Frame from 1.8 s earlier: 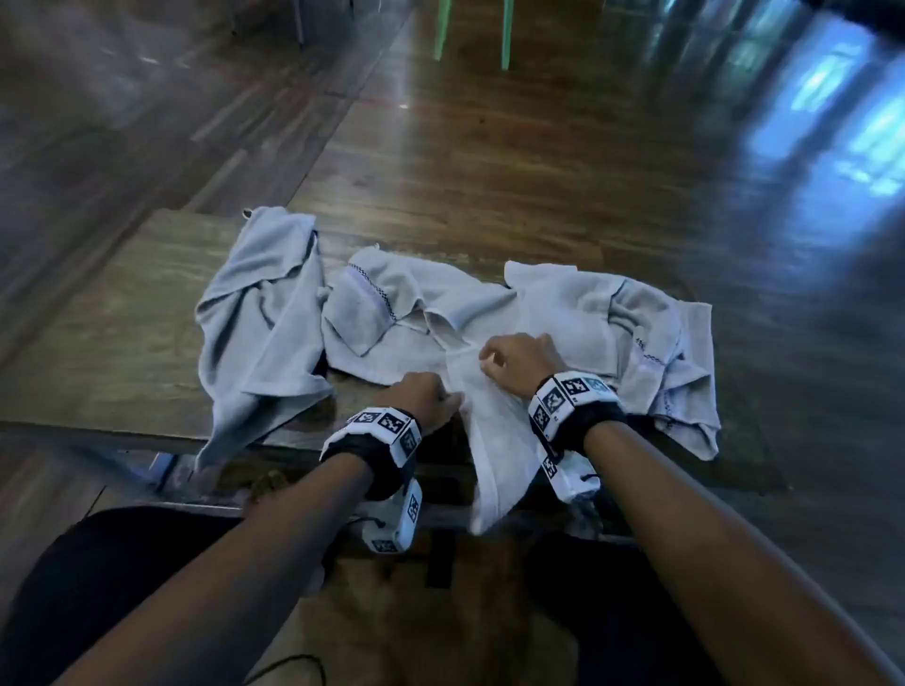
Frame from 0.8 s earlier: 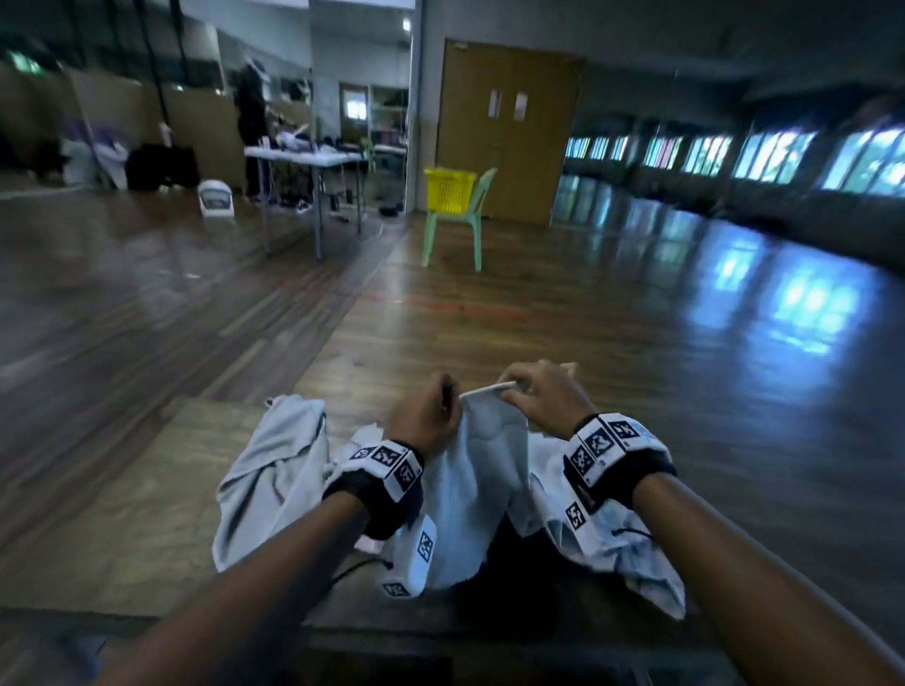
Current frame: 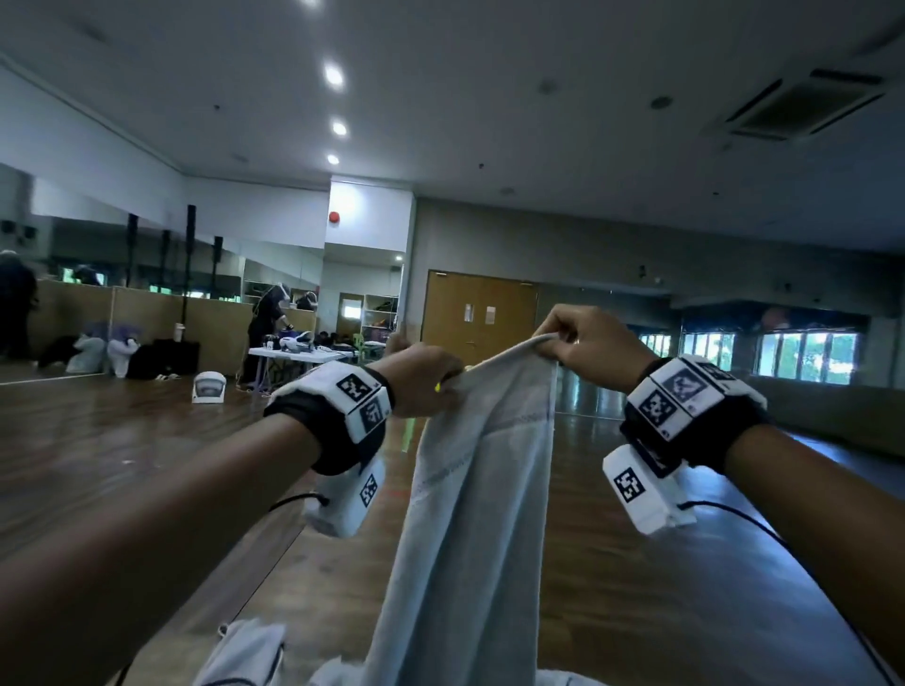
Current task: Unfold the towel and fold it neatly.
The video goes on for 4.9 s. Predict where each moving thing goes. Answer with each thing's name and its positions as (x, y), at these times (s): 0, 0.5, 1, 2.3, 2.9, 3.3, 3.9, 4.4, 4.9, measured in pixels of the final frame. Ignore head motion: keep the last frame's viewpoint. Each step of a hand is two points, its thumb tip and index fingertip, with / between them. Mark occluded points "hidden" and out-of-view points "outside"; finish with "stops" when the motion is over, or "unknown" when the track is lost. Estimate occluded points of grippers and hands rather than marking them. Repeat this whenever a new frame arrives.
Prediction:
light grey towel with checkered stripe: (474, 559) (449, 601) (425, 633) outside outside outside outside outside outside
left hand: (456, 390)/(438, 395) (339, 374)/(335, 378) (259, 283)/(252, 299) (292, 495)/(291, 497) outside outside outside outside outside
right hand: (532, 342)/(536, 346) (582, 353)/(590, 354) (660, 317)/(663, 314) (531, 508)/(530, 508) outside outside outside outside outside

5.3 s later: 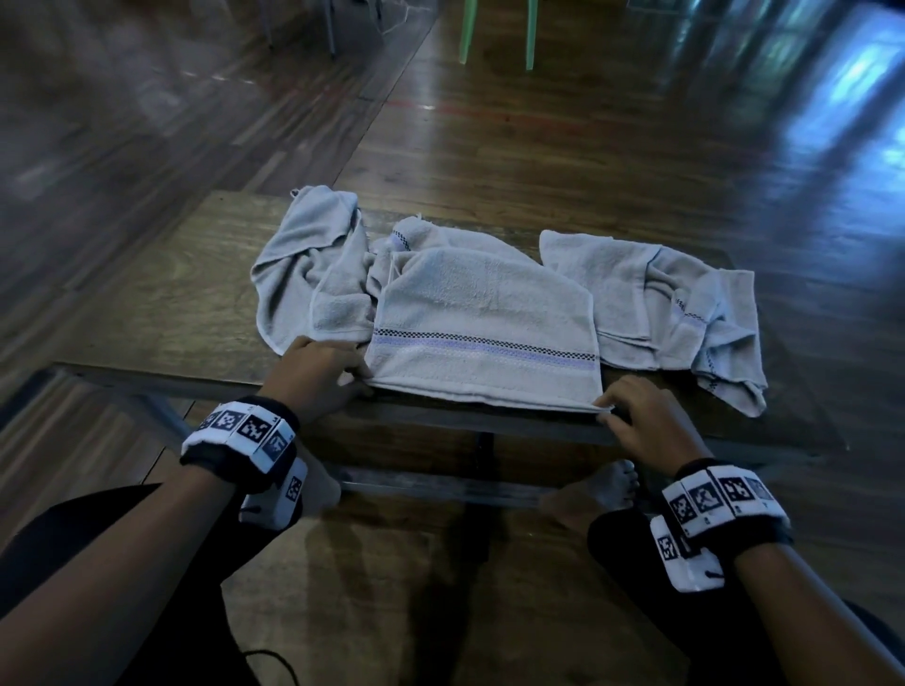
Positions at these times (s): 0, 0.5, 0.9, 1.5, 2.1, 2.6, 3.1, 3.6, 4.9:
light grey towel with checkered stripe: (485, 330) (517, 308) (520, 374) (479, 361) (481, 374) (485, 350) (480, 359) stops
left hand: (366, 387)/(367, 380) (326, 249)/(326, 244) (295, 156)/(292, 164) (361, 281)/(359, 279) (363, 357)/(372, 354) (373, 328)/(382, 331) (356, 358)/(363, 353) (359, 367)/(366, 363) (357, 419)/(360, 390)
right hand: (599, 419)/(598, 409) (731, 309)/(742, 298) (807, 218)/(803, 207) (616, 322)/(617, 317) (586, 392)/(582, 385) (586, 359)/(585, 352) (596, 399)/(592, 387) (592, 419)/(585, 408) (600, 439)/(593, 409)

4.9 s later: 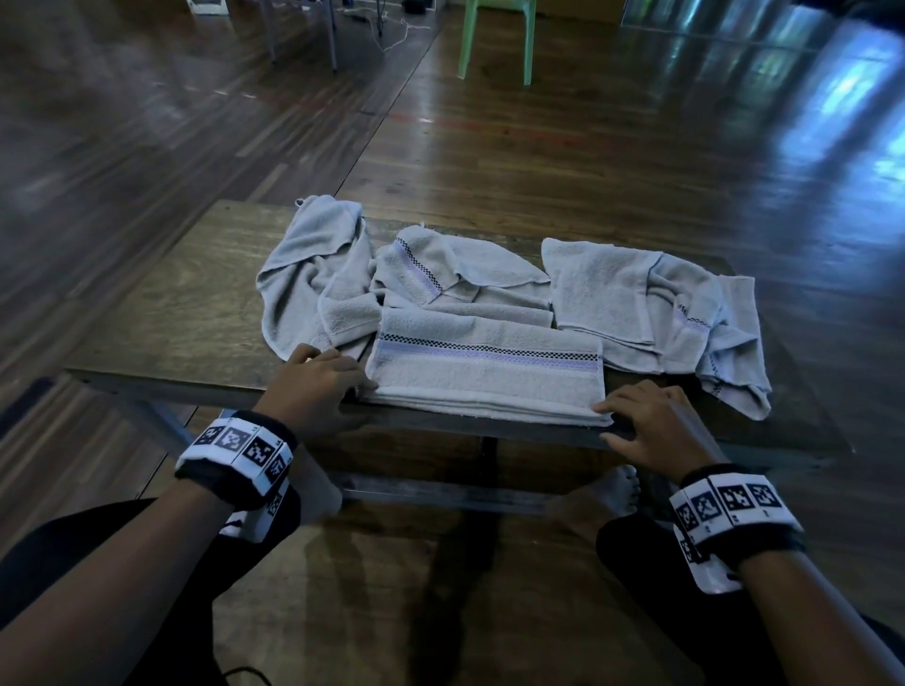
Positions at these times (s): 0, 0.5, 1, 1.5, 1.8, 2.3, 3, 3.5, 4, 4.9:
light grey towel with checkered stripe: (488, 366) (489, 364) (495, 411) (486, 398) (492, 398) (492, 399) (492, 401) (485, 399) (488, 399) (483, 391)
left hand: (363, 424)/(367, 395) (373, 385)/(369, 371) (366, 333)/(360, 341) (384, 334)/(378, 335) (442, 339)/(445, 327) (452, 340)/(451, 340) (442, 335)/(444, 334) (400, 342)/(403, 342) (400, 333)/(415, 321) (461, 376)/(458, 342)
right hand: (606, 443)/(599, 413) (618, 418)/(609, 400) (637, 359)/(631, 364) (591, 367)/(589, 363) (549, 359)/(543, 352) (540, 354)/(541, 355) (550, 351)/(560, 355) (579, 364)/(581, 362) (589, 354)/(580, 348) (512, 372)/(522, 341)

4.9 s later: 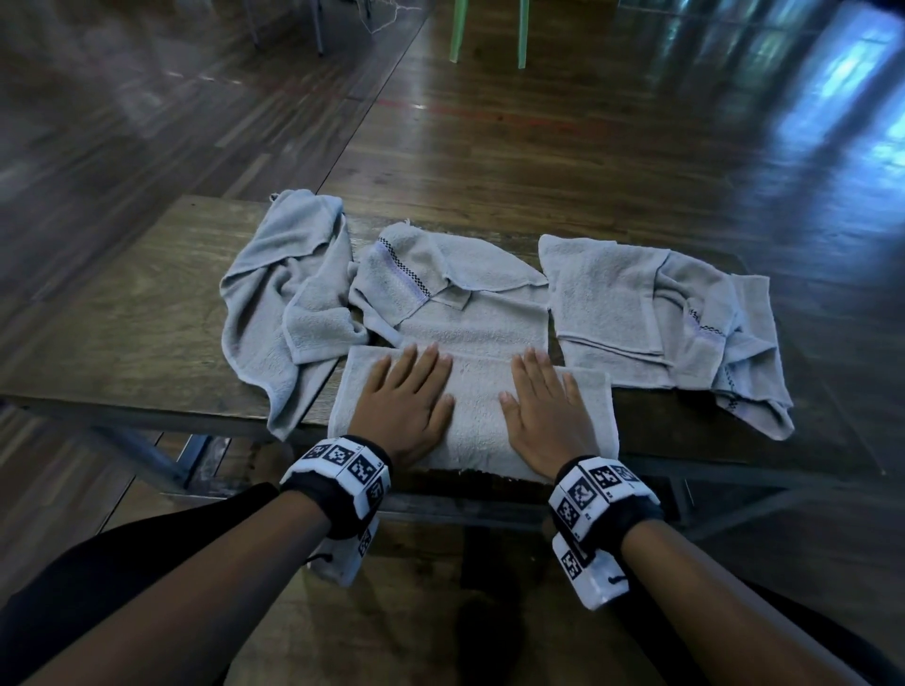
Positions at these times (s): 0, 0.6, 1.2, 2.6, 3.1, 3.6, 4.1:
light grey towel with checkered stripe: (475, 412) (478, 416) (457, 387) (490, 385) (513, 397) (473, 401) (457, 408)
left hand: (450, 397)/(446, 356) (433, 414)/(417, 374) (426, 377)/(421, 335) (587, 473)/(586, 455) (543, 446)/(526, 447) (406, 399)/(403, 412) (380, 400)/(376, 410)
right hand: (507, 391)/(518, 353) (564, 393)/(575, 353) (579, 389)/(566, 371) (612, 354)/(618, 348) (624, 366)/(603, 337) (472, 321)/(471, 326) (444, 332)/(450, 336)

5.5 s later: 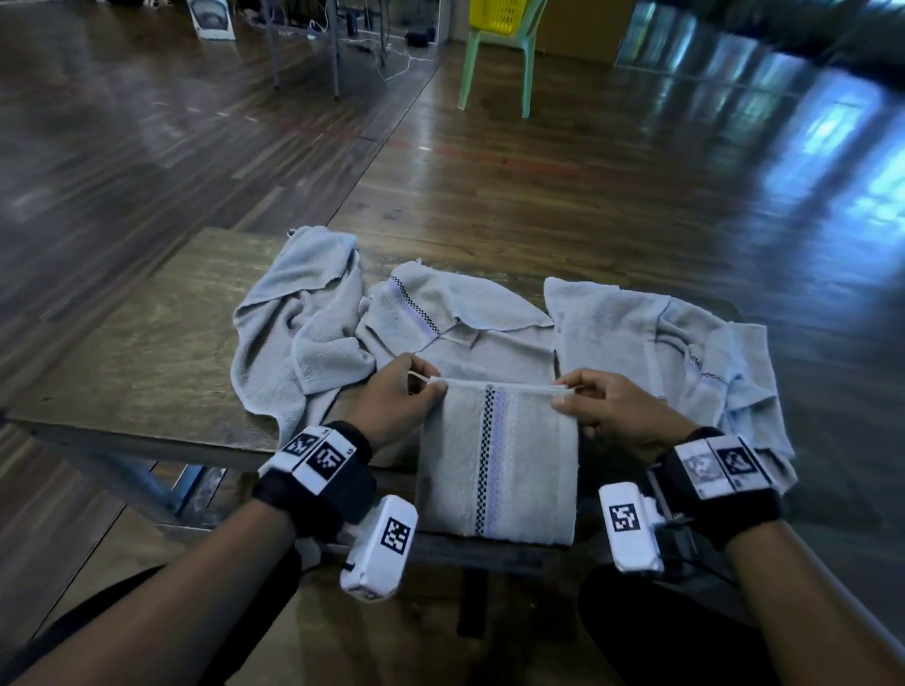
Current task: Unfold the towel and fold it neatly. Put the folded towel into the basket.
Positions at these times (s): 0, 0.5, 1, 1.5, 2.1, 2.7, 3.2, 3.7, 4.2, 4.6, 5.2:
light grey towel with checkered stripe: (498, 460) (503, 465) (502, 463) (504, 462) (506, 457) (505, 458) (508, 456) (499, 524) (562, 445) outside hidden
left hand: (446, 380)/(437, 381) (466, 400)/(481, 395) (468, 394)/(469, 398) (485, 415)/(493, 395) (499, 436)/(487, 393) (450, 418)/(434, 449) (462, 438)/(447, 455) (445, 496)/(445, 502) (416, 422)/(416, 374) unknown
right hand: (554, 401)/(551, 393) (549, 412)/(556, 398) (549, 405)/(558, 404) (569, 417)/(563, 414) (531, 439)/(540, 400) (561, 434)/(564, 454) (557, 451)/(563, 466) (566, 522)/(558, 509) (775, 406)/(695, 358) (61, 242)/(68, 226) unknown

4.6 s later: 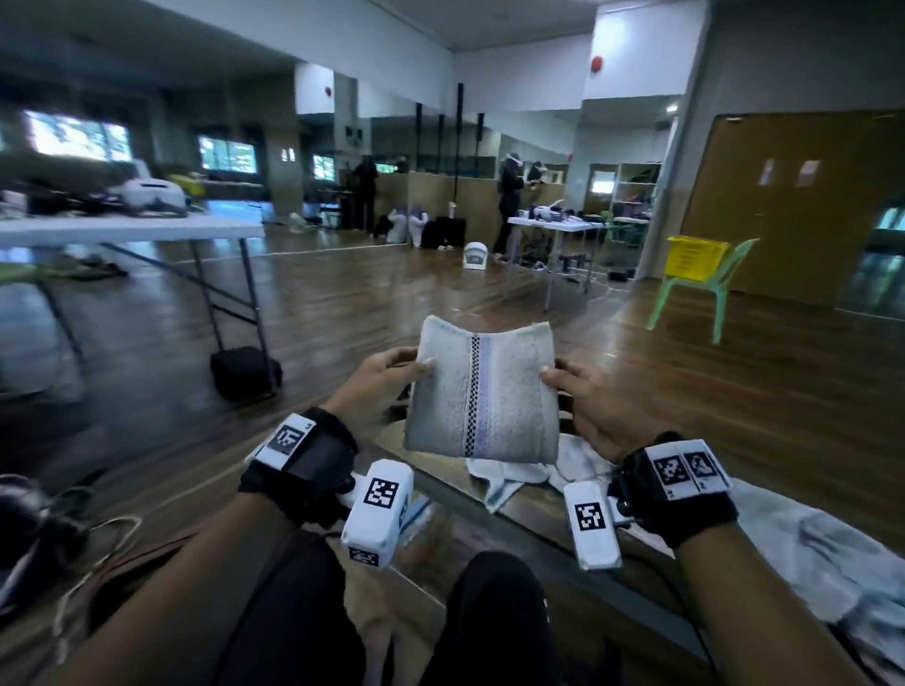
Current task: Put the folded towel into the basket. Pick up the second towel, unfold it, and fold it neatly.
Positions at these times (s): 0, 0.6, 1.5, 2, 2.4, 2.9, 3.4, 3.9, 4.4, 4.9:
light grey towel with checkered stripe: (482, 392) (252, 434) (191, 649) (196, 639) (198, 651) (198, 648) (197, 647) (197, 647) hidden hidden
left hand: (434, 361)/(438, 359) (182, 425)/(188, 411) (148, 640)/(155, 656) (152, 648)/(150, 649) (153, 658)/(143, 667) (174, 643)/(154, 640) (172, 652)/(158, 662) (184, 487)/(173, 505) (374, 401)/(361, 406) (509, 443)/(500, 445)
right hand: (537, 367)/(526, 365) (306, 394)/(295, 393) (214, 610)/(213, 619) (224, 604)/(221, 612) (224, 614)/(230, 613) (204, 637)/(207, 609) (205, 639)/(215, 636) (271, 475)/(280, 474) (439, 411)/(448, 412) (590, 459)/(598, 472)

